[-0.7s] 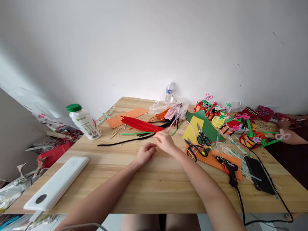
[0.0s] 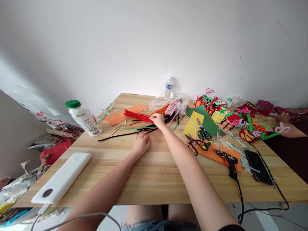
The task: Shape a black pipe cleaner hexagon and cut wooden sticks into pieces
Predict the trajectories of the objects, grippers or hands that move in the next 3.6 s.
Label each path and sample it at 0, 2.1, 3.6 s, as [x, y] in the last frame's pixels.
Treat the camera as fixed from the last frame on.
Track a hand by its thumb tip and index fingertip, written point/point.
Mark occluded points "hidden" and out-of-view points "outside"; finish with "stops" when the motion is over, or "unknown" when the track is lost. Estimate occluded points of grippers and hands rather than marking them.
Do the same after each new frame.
left hand: [150, 139]/[151, 136] [142, 129]/[143, 132] [142, 130]/[143, 132]
right hand: [150, 117]/[150, 118] [170, 110]/[172, 110] [170, 119]/[170, 118]

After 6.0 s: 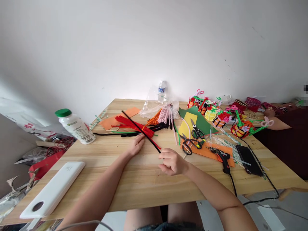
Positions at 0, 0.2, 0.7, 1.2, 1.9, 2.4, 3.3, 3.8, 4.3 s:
black pipe cleaner: [141, 131] [144, 135] [155, 154] [152, 143] [153, 146] [156, 148] [154, 151] [155, 154] [155, 153]
left hand: [144, 139]/[146, 137] [138, 137]/[138, 133] [156, 152]/[156, 157] [150, 143]/[149, 147] [153, 145]/[155, 150] [155, 149]/[156, 149] [144, 139]/[144, 138] [147, 144]/[149, 140] [145, 142]/[147, 141]
right hand: [160, 166]/[167, 169] [164, 158]/[169, 164] [185, 134]/[187, 145] [180, 136]/[177, 140] [163, 152]/[163, 155] [159, 154]/[162, 154] [158, 156]/[156, 162] [159, 161]/[160, 167] [159, 159]/[159, 165]

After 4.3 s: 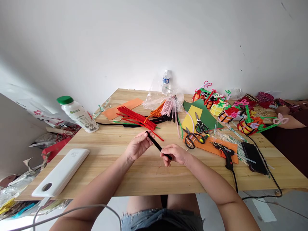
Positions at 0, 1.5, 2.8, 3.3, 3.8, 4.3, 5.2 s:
black pipe cleaner: [158, 146] [162, 152] [165, 147] [167, 144] [168, 145] [164, 148] [162, 151]
left hand: [148, 134]/[149, 133] [158, 145]/[157, 144] [164, 158]/[163, 164] [166, 152]/[166, 157] [165, 153]/[164, 157] [163, 151]/[162, 156] [165, 151]/[160, 159]
right hand: [161, 151]/[162, 157] [161, 149]/[161, 147] [162, 160]/[160, 151] [162, 150]/[164, 148] [165, 149]/[164, 147] [167, 147]/[164, 146] [165, 147]/[162, 148]

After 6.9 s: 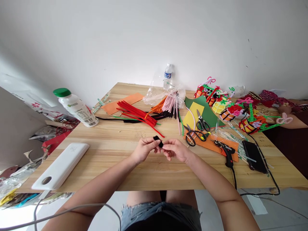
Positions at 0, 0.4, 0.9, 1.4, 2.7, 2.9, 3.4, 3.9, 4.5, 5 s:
black pipe cleaner: [158, 142] [160, 139] [157, 133] [162, 145] [167, 168] [167, 168] [165, 162] [162, 132] [167, 138] [165, 140]
left hand: [160, 141]/[159, 149] [160, 139]/[159, 145] [145, 127]/[145, 127] [162, 148]/[166, 146] [165, 148]/[163, 147] [164, 145]/[162, 147] [158, 138]/[156, 139] [139, 121]/[137, 125] [146, 124]/[152, 125] [153, 132]/[156, 130]
right hand: [162, 147]/[161, 150] [164, 145]/[165, 147] [171, 141]/[173, 142] [166, 147]/[166, 149] [165, 142]/[166, 142] [163, 144]/[164, 144] [169, 136]/[170, 136] [187, 122]/[190, 125] [190, 120]/[192, 125] [186, 123]/[187, 126]

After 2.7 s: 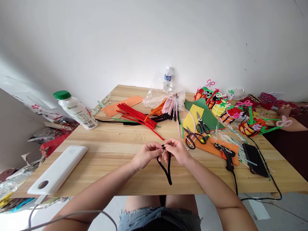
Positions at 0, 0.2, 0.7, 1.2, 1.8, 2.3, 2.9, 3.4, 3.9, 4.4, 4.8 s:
black pipe cleaner: [167, 171] [166, 171] [165, 165] [162, 135] [166, 141] [165, 143] [160, 142] [160, 147] [159, 147] [158, 144] [158, 141]
left hand: [164, 151]/[163, 150] [164, 148]/[162, 150] [158, 140]/[156, 142] [138, 124]/[136, 128] [145, 127]/[152, 127] [153, 134]/[156, 132] [158, 138]/[157, 136] [160, 143]/[160, 140] [155, 144]/[157, 146] [156, 141]/[157, 144] [162, 145]/[160, 149]
right hand: [164, 145]/[166, 145] [163, 147]/[164, 147] [169, 139]/[170, 139] [187, 124]/[190, 128] [189, 123]/[191, 127] [186, 126]/[187, 128] [170, 138]/[167, 133] [166, 151]/[164, 146] [169, 149]/[168, 147] [168, 149]/[167, 144] [165, 152]/[164, 147]

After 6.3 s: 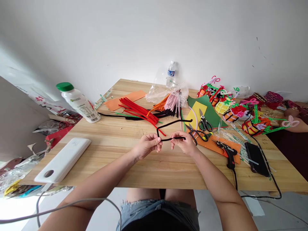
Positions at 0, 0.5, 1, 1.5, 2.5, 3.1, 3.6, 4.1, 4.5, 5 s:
black pipe cleaner: [158, 130] [159, 131] [160, 134] [161, 135] [159, 123] [163, 122] [168, 125] [173, 130] [170, 130] [166, 136]
left hand: [161, 139]/[158, 142] [162, 139]/[160, 144] [162, 144]/[157, 150] [163, 144]/[157, 149] [165, 143]/[161, 142] [163, 139]/[160, 139] [163, 141]/[161, 138] [163, 141]/[162, 137] [162, 137]/[159, 135] [158, 134]/[162, 133]
right hand: [170, 140]/[172, 140] [164, 154]/[167, 152] [168, 152]/[170, 150] [167, 154]/[167, 150] [168, 142]/[169, 139] [168, 143]/[169, 143] [164, 149]/[168, 152] [163, 154]/[165, 151] [171, 143]/[171, 137] [172, 140]/[169, 141]

